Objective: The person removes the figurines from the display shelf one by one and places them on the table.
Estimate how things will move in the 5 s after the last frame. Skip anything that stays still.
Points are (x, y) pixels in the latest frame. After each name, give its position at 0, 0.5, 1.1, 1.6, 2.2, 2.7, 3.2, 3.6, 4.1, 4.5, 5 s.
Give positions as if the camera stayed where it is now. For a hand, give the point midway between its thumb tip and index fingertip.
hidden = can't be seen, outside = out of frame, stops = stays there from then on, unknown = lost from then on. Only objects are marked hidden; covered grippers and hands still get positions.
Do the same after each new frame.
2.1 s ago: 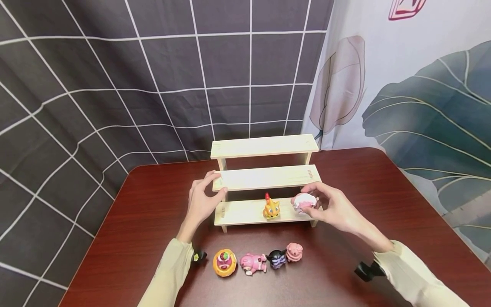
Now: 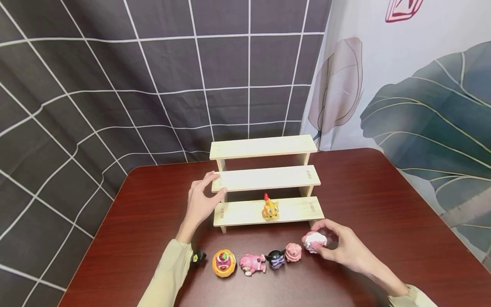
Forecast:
right hand: (316, 243) (315, 246) (314, 250) (314, 252) (315, 250) (318, 232) (300, 217) (287, 209) (277, 208) (274, 209) (274, 209)

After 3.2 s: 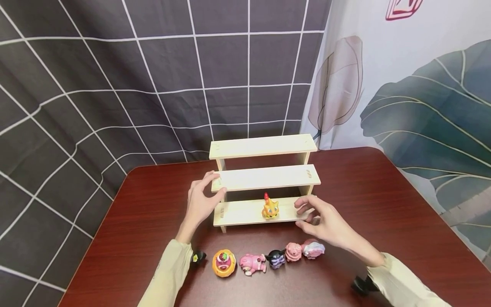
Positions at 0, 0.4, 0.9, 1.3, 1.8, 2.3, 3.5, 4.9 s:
orange figurine with red-tipped tail: (271, 209) (271, 209) (271, 209) (271, 209) (271, 208) (275, 211) (301, 218) (335, 227)
right hand: (300, 217) (287, 209) (277, 207) (274, 208) (274, 209) (278, 212) (306, 220) (342, 230)

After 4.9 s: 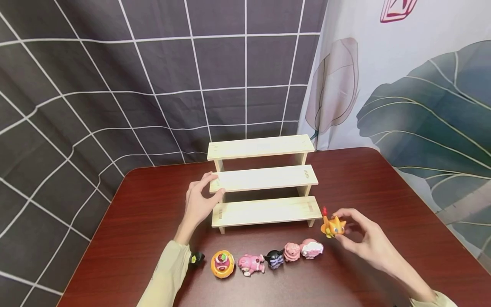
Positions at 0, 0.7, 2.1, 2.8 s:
orange figurine with red-tipped tail: (332, 227) (333, 233) (330, 242) (330, 243)
right hand: (340, 229) (340, 236) (335, 245) (333, 247)

